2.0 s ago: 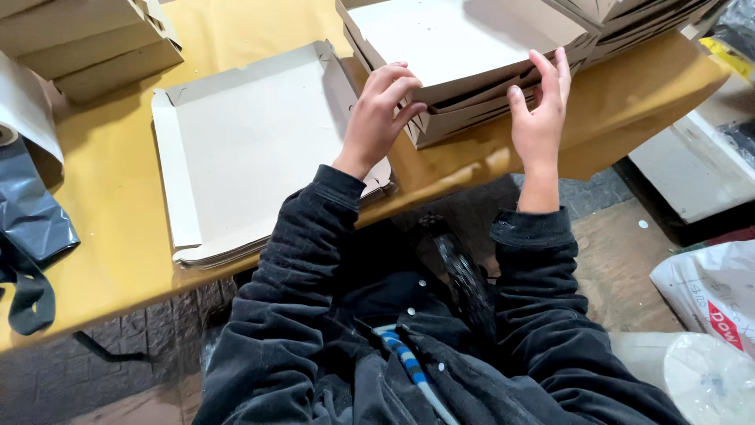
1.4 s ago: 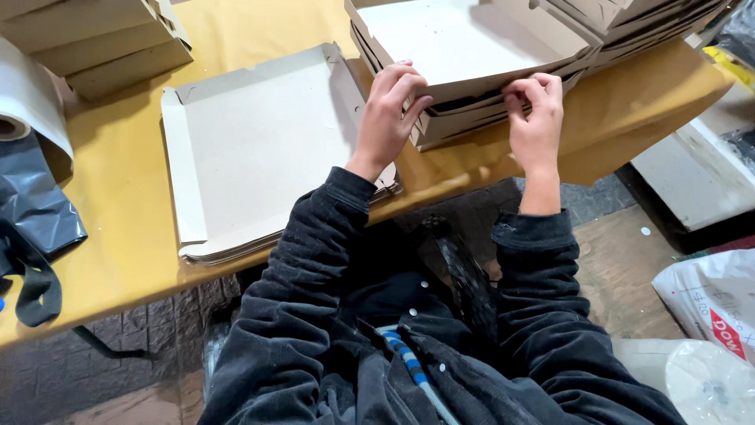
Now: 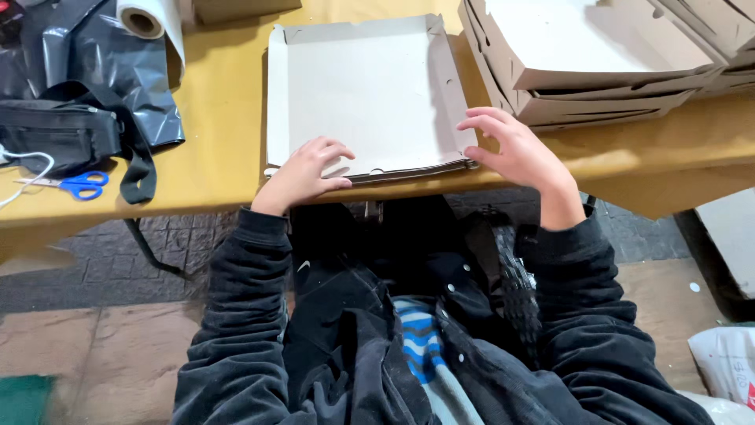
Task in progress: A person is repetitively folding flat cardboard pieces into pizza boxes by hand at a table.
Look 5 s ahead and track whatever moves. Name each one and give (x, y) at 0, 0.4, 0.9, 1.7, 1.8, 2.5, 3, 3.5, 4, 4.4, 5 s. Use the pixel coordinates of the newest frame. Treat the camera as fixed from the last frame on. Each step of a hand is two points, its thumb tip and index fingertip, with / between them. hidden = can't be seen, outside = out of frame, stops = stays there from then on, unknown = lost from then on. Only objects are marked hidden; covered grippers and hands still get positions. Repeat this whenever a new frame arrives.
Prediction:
left hand: (350, 185)/(352, 161) (330, 190)/(332, 167) (325, 173)/(328, 170) (329, 158)/(328, 159) (330, 155)/(333, 151) (314, 158)/(330, 152) (323, 160)/(325, 157) (333, 174)/(325, 161) (343, 170)/(322, 158) (347, 172)/(320, 158) (328, 170)/(312, 157)
right hand: (467, 154)/(462, 129) (448, 148)/(453, 118) (458, 143)/(460, 116) (462, 141)/(461, 123) (467, 137)/(467, 123) (473, 143)/(464, 135) (470, 160)/(467, 148) (469, 153)/(470, 144) (475, 153)/(471, 141) (458, 146)/(465, 142) (454, 145)/(458, 140)

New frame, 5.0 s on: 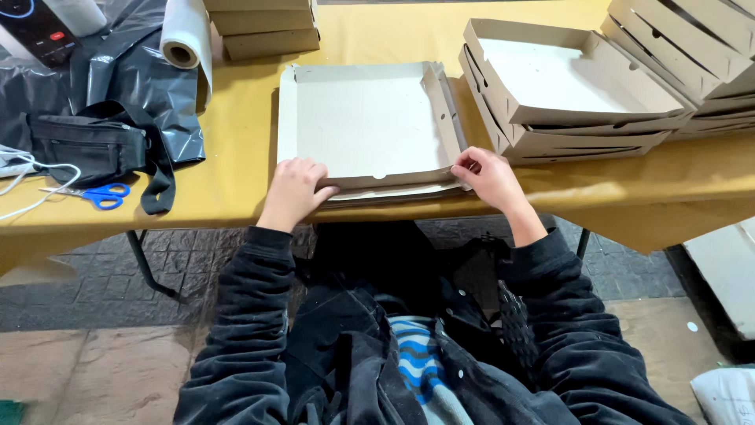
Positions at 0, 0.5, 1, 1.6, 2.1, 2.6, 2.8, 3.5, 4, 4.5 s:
cardboard pizza box tray: (366, 124) (359, 123) (351, 136) (348, 131) (347, 130) (354, 132) (357, 134) (368, 135) stops
left hand: (336, 194)/(321, 181) (314, 192)/(318, 188) (382, 224)/(388, 224) (383, 212)/(389, 204) (377, 216)/(388, 207) (343, 197)/(349, 190) (321, 192)/(326, 185) (328, 213)/(332, 206) (380, 225)/(383, 227) (379, 216)/(372, 210)
right hand: (454, 173)/(457, 169) (463, 165)/(464, 146) (430, 177)/(433, 143) (393, 223)/(389, 212) (391, 212)/(386, 206) (393, 214)/(391, 188) (402, 211)/(401, 178) (441, 178)/(438, 165) (432, 187)/(424, 168) (394, 227)/(389, 216)

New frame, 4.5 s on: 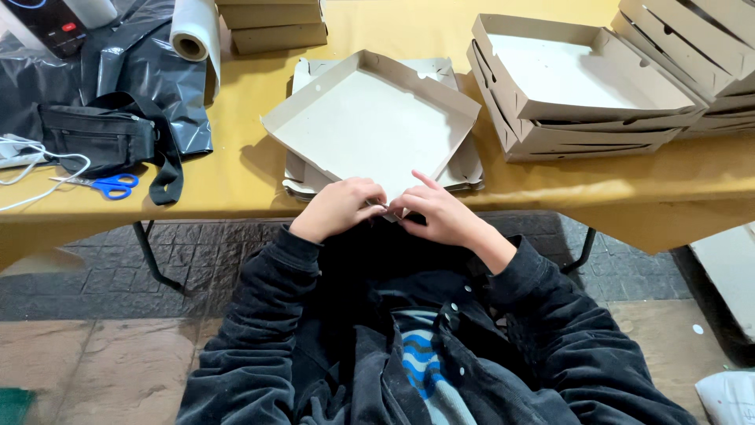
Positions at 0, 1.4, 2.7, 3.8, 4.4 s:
left hand: (384, 212)/(378, 206) (387, 214)/(385, 208) (347, 194)/(346, 189) (336, 227)/(348, 221) (383, 216)/(390, 215)
right hand: (399, 222)/(394, 211) (393, 220)/(392, 208) (407, 213)/(409, 200) (462, 163)/(463, 152) (413, 204)/(407, 183)

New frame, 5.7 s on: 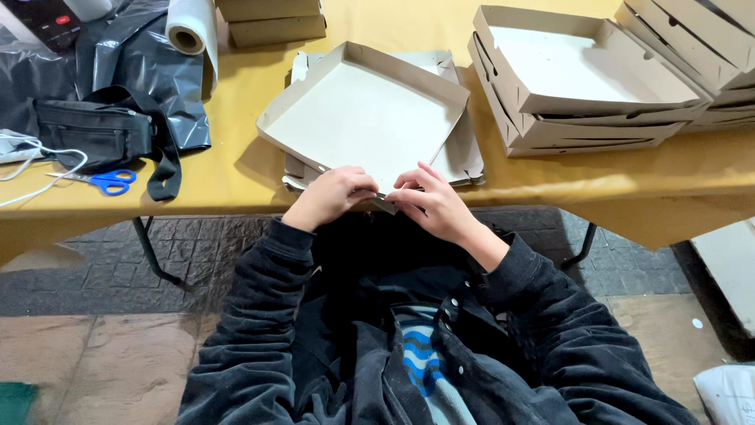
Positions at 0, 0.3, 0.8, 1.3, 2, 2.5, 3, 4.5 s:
cardboard pizza box tray: (363, 122) (364, 122) (371, 126) (367, 128) (456, 91) (595, 62) (622, 49) (599, 53)
left hand: (375, 196)/(375, 193) (376, 198)/(374, 193) (335, 188)/(336, 184) (288, 183)/(282, 177) (397, 204)/(414, 201) (495, 137)/(517, 135) (550, 97)/(563, 88) (553, 102)/(559, 88)
right hand: (396, 202)/(390, 198) (392, 205)/(389, 193) (391, 214)/(398, 200) (439, 184)/(438, 174) (588, 137)/(594, 130) (698, 120)/(737, 93) (643, 125)/(699, 89) (609, 128)/(641, 96)

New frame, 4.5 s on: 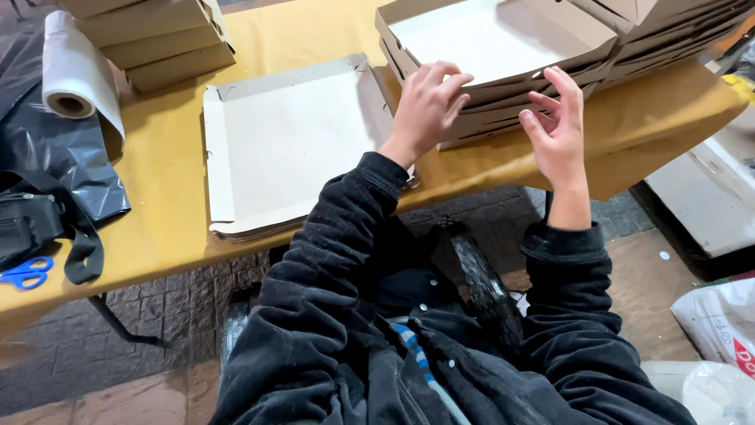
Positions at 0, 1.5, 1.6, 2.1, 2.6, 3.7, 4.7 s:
left hand: (467, 95)/(469, 79) (297, 212)/(301, 208) (299, 215)/(302, 208) (299, 213)/(302, 208) (300, 211)/(303, 208) (282, 193)/(282, 189) (298, 202)/(299, 199)
right hand: (525, 111)/(546, 75) (403, 187)/(393, 170) (405, 186)/(398, 170) (409, 187)/(401, 170) (409, 185)/(402, 174) (415, 151)/(404, 146) (390, 169)/(384, 157)

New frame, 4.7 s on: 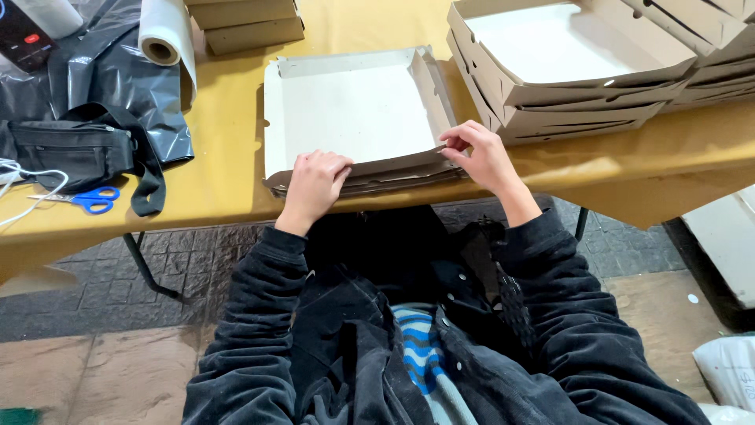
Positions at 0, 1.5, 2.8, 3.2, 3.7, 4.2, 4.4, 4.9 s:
cardboard pizza box blank: (354, 116) (339, 133) (337, 120) (342, 118) (349, 121) (354, 121) stops
left hand: (350, 171)/(350, 168) (363, 223)/(368, 223) (374, 202)/(378, 199) (355, 190)/(363, 179) (285, 179)/(292, 174) (318, 214)/(335, 201) (321, 220)/(341, 206) (351, 218)/(375, 213)
right hand: (444, 152)/(441, 139) (441, 161)/(434, 133) (382, 197)/(381, 192) (391, 189)/(391, 182) (416, 178)/(422, 174) (457, 149)/(453, 146) (458, 142)/(446, 138) (437, 153)/(433, 136)

